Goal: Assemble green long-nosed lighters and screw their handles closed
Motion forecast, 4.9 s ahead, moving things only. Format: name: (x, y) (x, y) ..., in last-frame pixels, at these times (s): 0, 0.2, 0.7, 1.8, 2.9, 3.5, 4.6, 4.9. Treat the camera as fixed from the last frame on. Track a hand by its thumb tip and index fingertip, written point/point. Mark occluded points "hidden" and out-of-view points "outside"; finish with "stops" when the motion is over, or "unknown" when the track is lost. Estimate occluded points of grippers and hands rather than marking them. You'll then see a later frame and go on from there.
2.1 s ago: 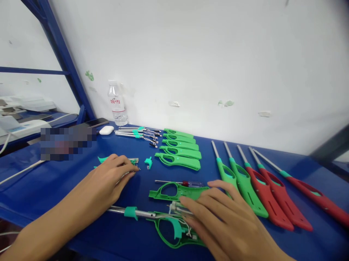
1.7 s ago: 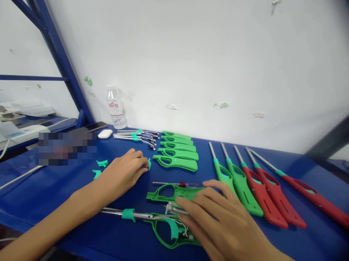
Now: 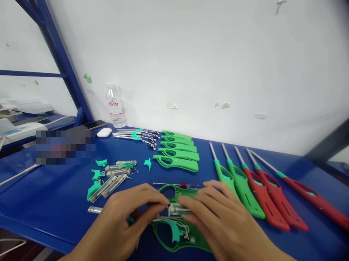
green lighter body with metal nozzle: (166, 229) (166, 229) (166, 229) (172, 230) (172, 230) (172, 231) (173, 234) (172, 234)
clear fuel tank: (179, 210) (179, 210) (178, 221) (191, 193) (191, 212) (192, 212) (187, 215) (186, 216)
left hand: (163, 200)/(172, 210) (162, 202)/(170, 213) (162, 211)/(138, 237) (163, 212)/(181, 202) (164, 207)/(180, 206) (165, 211)/(181, 213) (166, 214)/(181, 217) (165, 214)/(181, 220)
right hand: (190, 213)/(179, 202) (190, 214)/(178, 203) (188, 218)/(177, 211) (210, 200)/(199, 216) (199, 200)/(198, 218) (197, 199)/(201, 222) (196, 207)/(194, 227) (194, 209)/(193, 228)

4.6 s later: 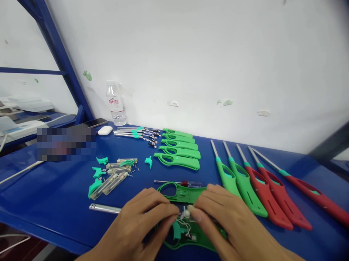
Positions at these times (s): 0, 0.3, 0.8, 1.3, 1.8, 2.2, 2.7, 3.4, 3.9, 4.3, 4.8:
clear fuel tank: (188, 213) (187, 214) (186, 215) (186, 215) (185, 216) (186, 217) (196, 211) (194, 223) (191, 218) (192, 216) (194, 213)
left hand: (167, 212)/(183, 215) (166, 211)/(182, 218) (168, 212)/(182, 217) (167, 214)/(180, 221) (169, 217)/(180, 223) (169, 216)/(181, 224) (166, 211)/(183, 214) (177, 232)/(181, 218) (173, 226)/(175, 221) (174, 230)/(176, 222) (173, 231)/(178, 217)
right hand: (198, 205)/(196, 225) (195, 207)/(194, 226) (197, 209)/(193, 224) (195, 212)/(194, 225) (196, 216)/(195, 227) (200, 212)/(195, 225) (196, 203)/(200, 215) (191, 223)/(201, 226) (194, 224)/(196, 226) (196, 219)/(202, 226) (205, 210)/(200, 218)

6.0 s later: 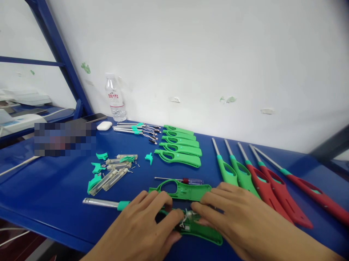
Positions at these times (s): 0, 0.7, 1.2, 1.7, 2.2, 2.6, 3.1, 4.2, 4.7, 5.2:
green lighter body with metal nozzle: (178, 226) (177, 226) (178, 227) (180, 226) (172, 220) (171, 219) (167, 218) stops
green handle cover half: (184, 191) (184, 191) (184, 191) (184, 191) (184, 191) (184, 191) (184, 191) (200, 180) (200, 216) (196, 216)
clear fuel tank: (194, 216) (191, 217) (190, 218) (190, 218) (190, 218) (192, 217) (201, 219) (201, 219) (201, 219) hidden
left hand: (173, 226)/(179, 220) (173, 228)/(178, 219) (174, 224)/(176, 222) (172, 225)/(176, 226) (165, 224)/(182, 220) (166, 224)/(181, 218) (146, 199)/(168, 197) (153, 186)/(154, 176) (155, 197)/(159, 219) (142, 193)/(149, 212)
right hand: (201, 215)/(203, 222) (197, 216)/(197, 219) (202, 215)/(194, 215) (201, 220)/(193, 218) (200, 221)/(197, 218) (201, 213)/(205, 224) (199, 200)/(196, 199) (203, 188)/(202, 175) (211, 219)/(197, 224) (213, 217)/(199, 225)

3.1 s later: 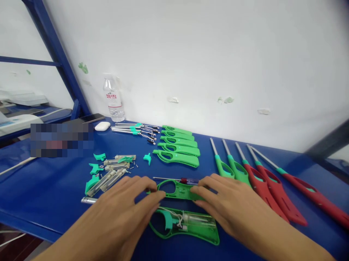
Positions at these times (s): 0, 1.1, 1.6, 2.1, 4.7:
green handle cover half: (182, 191) (197, 180) (197, 215) (194, 216) (180, 221)
left hand: (144, 200)/(166, 198) (151, 187)/(152, 176) (153, 198)/(157, 219) (140, 193)/(147, 213) (148, 197)/(151, 210)
right hand: (197, 199)/(194, 199) (201, 187)/(199, 175) (209, 219)/(195, 224) (210, 217)/(197, 225) (177, 235)/(180, 210)

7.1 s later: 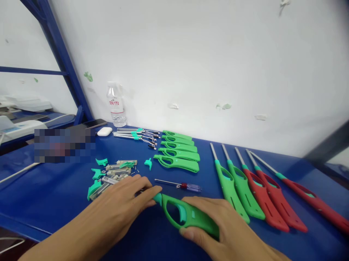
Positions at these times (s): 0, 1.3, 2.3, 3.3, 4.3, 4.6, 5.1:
green lighter body with metal nozzle: (173, 210) (168, 227) (169, 212) (171, 223) (149, 213) stops
green handle cover half: (191, 216) (178, 228) (181, 214) (181, 223) (174, 214) stops
small screwdriver with purple and red handle: (184, 186) (184, 186) (184, 186) (184, 186) (191, 178) (202, 173) (203, 176)
left hand: (156, 198)/(162, 192) (165, 228)/(168, 228) (155, 212)/(176, 197) (169, 233)/(177, 214) (137, 176)/(145, 181) (127, 165)/(138, 173) (130, 167)/(134, 175)
right hand: (183, 225)/(181, 206) (188, 244)/(179, 220) (188, 223)/(181, 208) (191, 233)/(187, 210) (207, 182)/(196, 178) (221, 174)/(211, 169) (225, 178)/(211, 174)

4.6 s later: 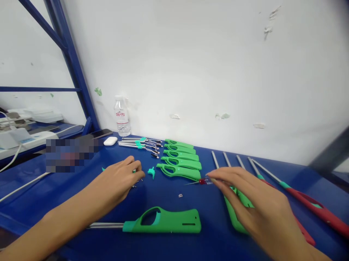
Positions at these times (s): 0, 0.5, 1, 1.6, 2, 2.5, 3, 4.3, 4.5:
green lighter body with metal nozzle: (152, 222) (152, 222) (152, 222) (152, 222) (152, 222) (152, 222) (152, 222) (141, 222) (165, 218)
green handle cover half: (168, 221) (168, 221) (168, 221) (168, 221) (168, 221) (168, 221) (168, 221) (198, 223) (185, 219)
small screwdriver with purple and red handle: (202, 181) (204, 184) (209, 182) (221, 197) (222, 195) (225, 194) (224, 193) (218, 193) (216, 193)
left hand: (131, 173)/(141, 182) (134, 175)/(138, 183) (148, 178)/(147, 185) (176, 206)/(191, 211) (176, 208)/(195, 214) (175, 212)/(196, 216) (177, 210)/(196, 213) (190, 211)/(202, 211) (180, 223)/(192, 211)
right hand: (219, 182)/(210, 177) (223, 186)/(210, 182) (228, 183)/(218, 178) (237, 186)/(224, 180) (238, 187)/(224, 176) (242, 186)/(226, 174) (246, 183)/(224, 177) (217, 199)/(204, 173) (218, 197)/(207, 172)

